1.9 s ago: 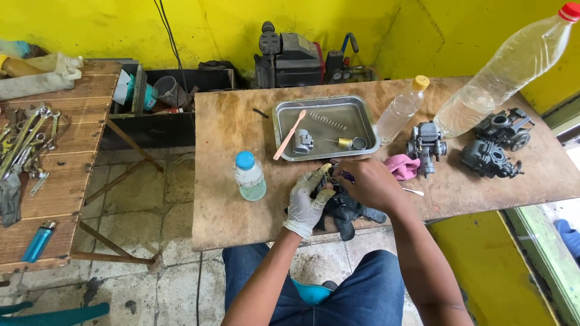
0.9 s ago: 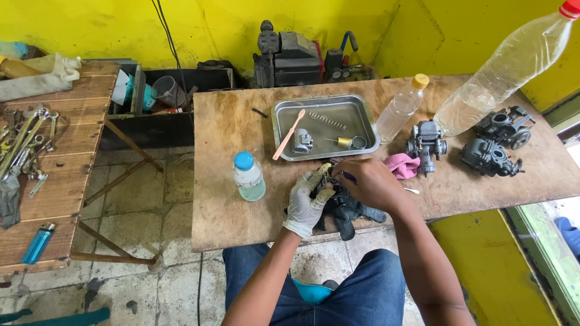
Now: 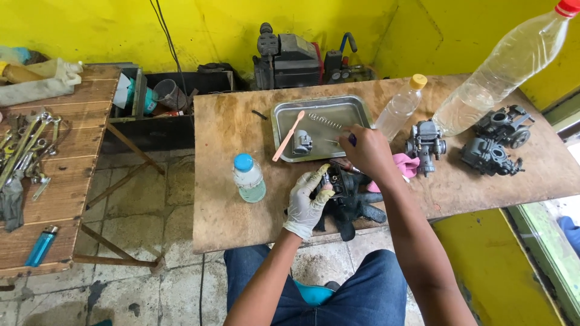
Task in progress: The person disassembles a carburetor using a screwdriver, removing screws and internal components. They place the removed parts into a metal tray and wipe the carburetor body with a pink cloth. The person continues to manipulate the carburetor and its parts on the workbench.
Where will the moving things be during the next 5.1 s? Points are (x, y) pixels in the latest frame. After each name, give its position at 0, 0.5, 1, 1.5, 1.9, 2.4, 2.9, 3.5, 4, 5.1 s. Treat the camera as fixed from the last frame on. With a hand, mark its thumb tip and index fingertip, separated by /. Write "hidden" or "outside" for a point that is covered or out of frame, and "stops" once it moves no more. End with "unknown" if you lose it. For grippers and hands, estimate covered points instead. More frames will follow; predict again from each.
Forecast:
purple-handled screwdriver: (353, 139) (356, 178) (354, 177) (357, 176) (404, 167) (412, 162) (403, 160) (377, 174) (374, 162) (386, 148)
right hand: (338, 143)/(339, 137) (338, 203)/(334, 165) (337, 198)/(331, 166) (336, 197)/(333, 163) (414, 153)/(401, 153) (397, 165)/(394, 153) (391, 166)/(393, 159) (380, 186)/(389, 178) (380, 173)/(383, 165) (353, 162)/(358, 162)

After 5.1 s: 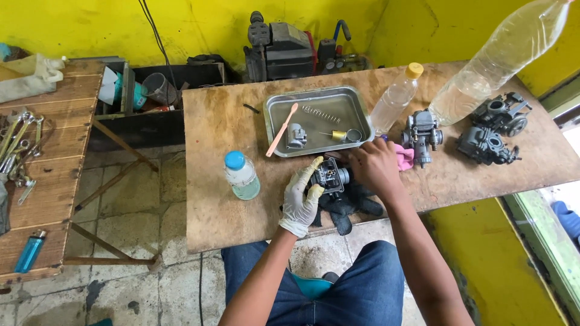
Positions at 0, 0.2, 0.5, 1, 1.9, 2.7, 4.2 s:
thin metal rod: hidden hidden hidden hidden hidden (349, 152) (346, 133)
right hand: (349, 156)/(354, 156) (343, 158)/(352, 157) (340, 163)/(343, 154) (340, 170)/(345, 154) (351, 159)/(354, 157) (362, 158)/(362, 157) (346, 151)/(355, 115)

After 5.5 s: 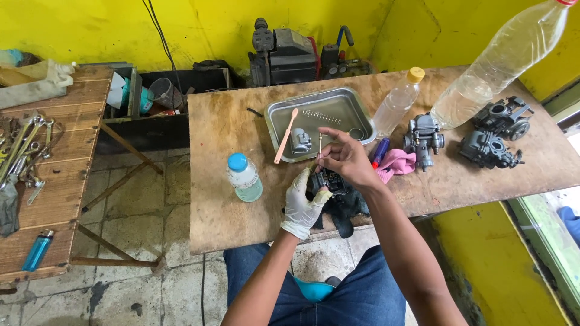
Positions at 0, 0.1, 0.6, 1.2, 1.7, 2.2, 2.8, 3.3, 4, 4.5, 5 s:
thin metal rod: (320, 146) (320, 146) (314, 150) (315, 152) (313, 152) (317, 148) hidden hidden (343, 221) (343, 134) hidden
right hand: (319, 166)/(318, 127) (319, 167)/(318, 128) (314, 162)/(308, 136) (314, 162)/(309, 140) (313, 161)/(307, 141) (316, 158)/(312, 135) (341, 184)/(343, 173) (332, 197)/(329, 194) (334, 204)/(337, 204) (335, 134)/(335, 131) (326, 148)/(333, 147)

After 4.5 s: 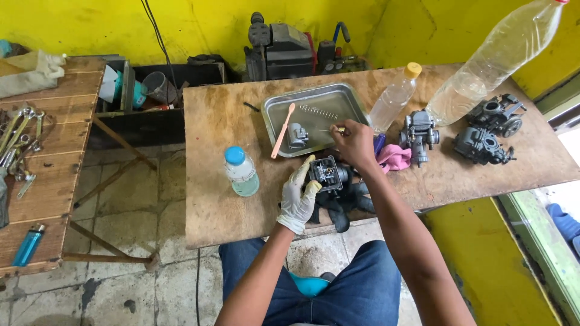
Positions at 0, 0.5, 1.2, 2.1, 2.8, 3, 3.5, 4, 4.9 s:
thin metal rod: (340, 129) hidden hidden hidden hidden hidden hidden (367, 175) (351, 155)
black carburetor float: (328, 173) (328, 173) (329, 171) (316, 123) stops
right hand: (332, 130)/(332, 127) (323, 143)/(330, 142) (333, 188)/(325, 155) (327, 117)/(336, 115) (347, 176)/(341, 160) (351, 181)/(342, 166) (357, 181)/(349, 170) (372, 181)/(367, 176) (358, 155)/(358, 150)

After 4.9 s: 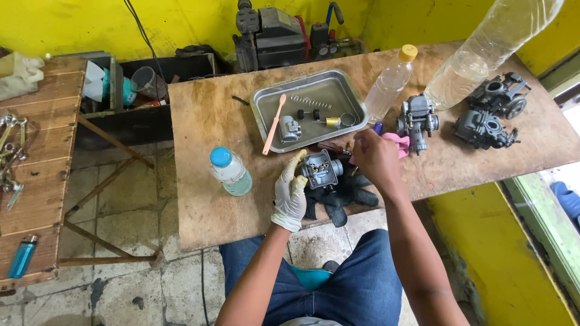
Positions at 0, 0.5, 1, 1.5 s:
purple-handled screwdriver: (376, 131) (371, 135) (373, 145) (367, 152)
right hand: (354, 146)/(353, 140) (359, 143)/(379, 145) (374, 151)/(384, 139) (359, 163)/(355, 150)

